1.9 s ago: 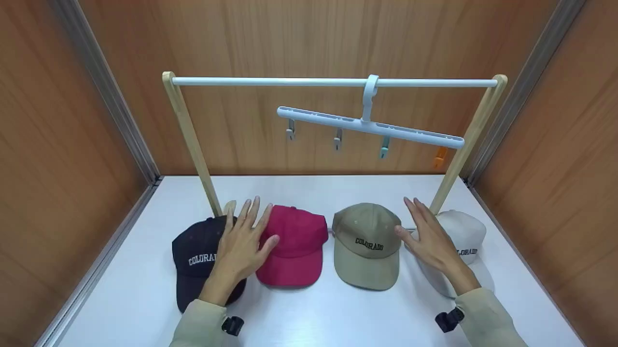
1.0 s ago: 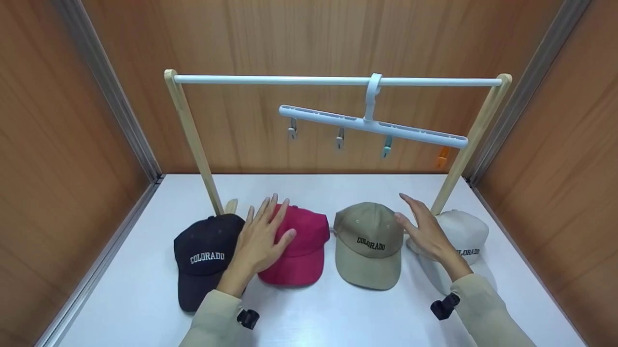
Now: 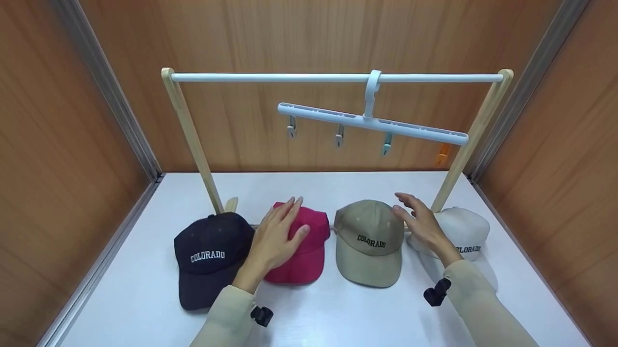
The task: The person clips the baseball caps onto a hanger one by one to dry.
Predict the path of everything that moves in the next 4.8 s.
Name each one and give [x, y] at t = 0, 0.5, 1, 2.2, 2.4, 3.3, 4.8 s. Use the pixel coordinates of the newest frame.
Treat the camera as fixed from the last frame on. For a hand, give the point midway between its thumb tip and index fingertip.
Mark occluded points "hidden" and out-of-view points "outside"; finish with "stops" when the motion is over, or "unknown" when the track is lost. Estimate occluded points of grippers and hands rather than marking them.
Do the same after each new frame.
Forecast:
left hand: [300, 214] [313, 217] [320, 221] [323, 226] [325, 226] [327, 223] [339, 220]
right hand: [391, 201] [388, 205] [384, 205] [380, 210] [380, 211] [376, 209] [363, 214]

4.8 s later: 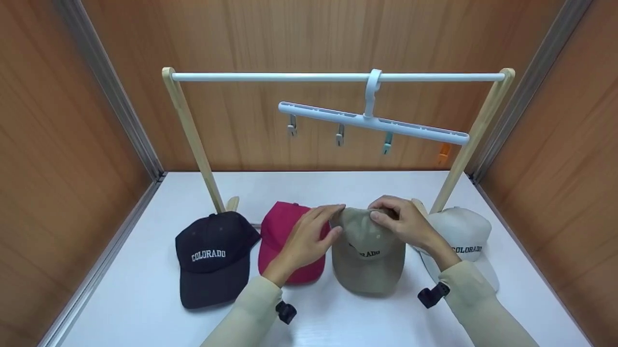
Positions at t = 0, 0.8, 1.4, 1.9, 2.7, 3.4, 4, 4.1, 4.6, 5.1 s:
khaki Colorado baseball cap: [368, 250] [363, 252] [365, 253] [367, 254] [371, 251] [381, 254] [393, 246] [394, 245] [399, 238] [403, 232]
left hand: [339, 219] [345, 222] [350, 224] [356, 221] [364, 221] [373, 225] [385, 219] [387, 218] [393, 210] [397, 203]
right hand: [364, 214] [367, 217] [372, 220] [376, 219] [388, 222] [398, 227] [413, 221] [415, 220] [421, 211] [425, 204]

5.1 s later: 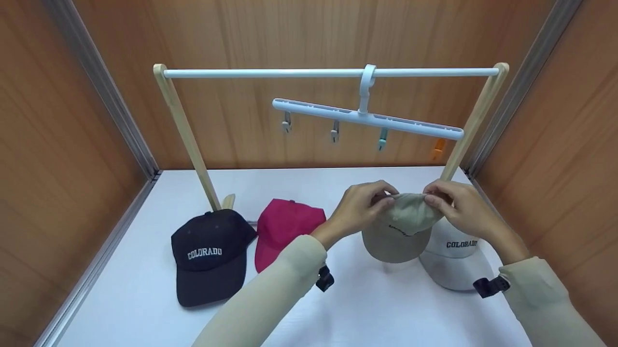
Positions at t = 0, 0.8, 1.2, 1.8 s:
khaki Colorado baseball cap: [399, 227] [410, 220] [414, 218] [421, 212]
left hand: [392, 199] [403, 192] [404, 188] [410, 176]
right hand: [420, 199] [430, 190] [434, 185] [440, 177]

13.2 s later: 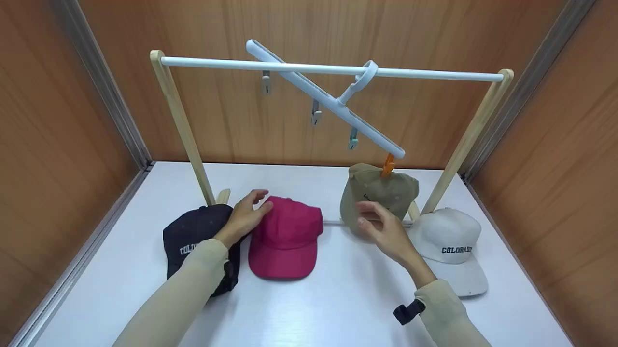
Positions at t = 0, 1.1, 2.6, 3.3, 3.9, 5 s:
red baseball cap: [285, 237] [285, 238] [285, 244] [289, 246] [291, 244] [296, 244]
left hand: [265, 198] [266, 199] [266, 202] [271, 203] [275, 202] [290, 203]

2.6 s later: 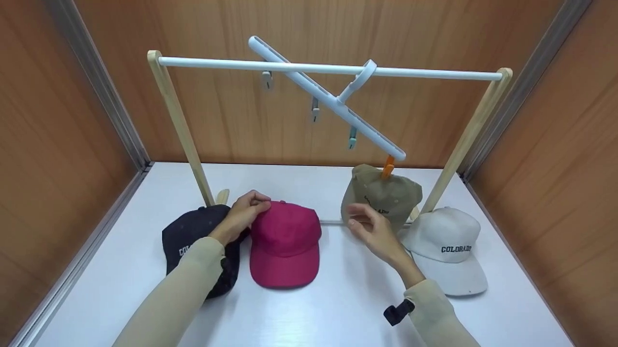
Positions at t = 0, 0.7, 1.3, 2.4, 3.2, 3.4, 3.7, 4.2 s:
red baseball cap: [285, 244] [288, 246] [290, 244] [296, 244] [299, 241] [300, 240] [304, 239] [309, 238]
left hand: [266, 203] [270, 204] [274, 202] [289, 203] [296, 203] stops
right hand: [344, 216] [342, 216] [339, 212] [325, 204] [321, 204] [321, 204] stops

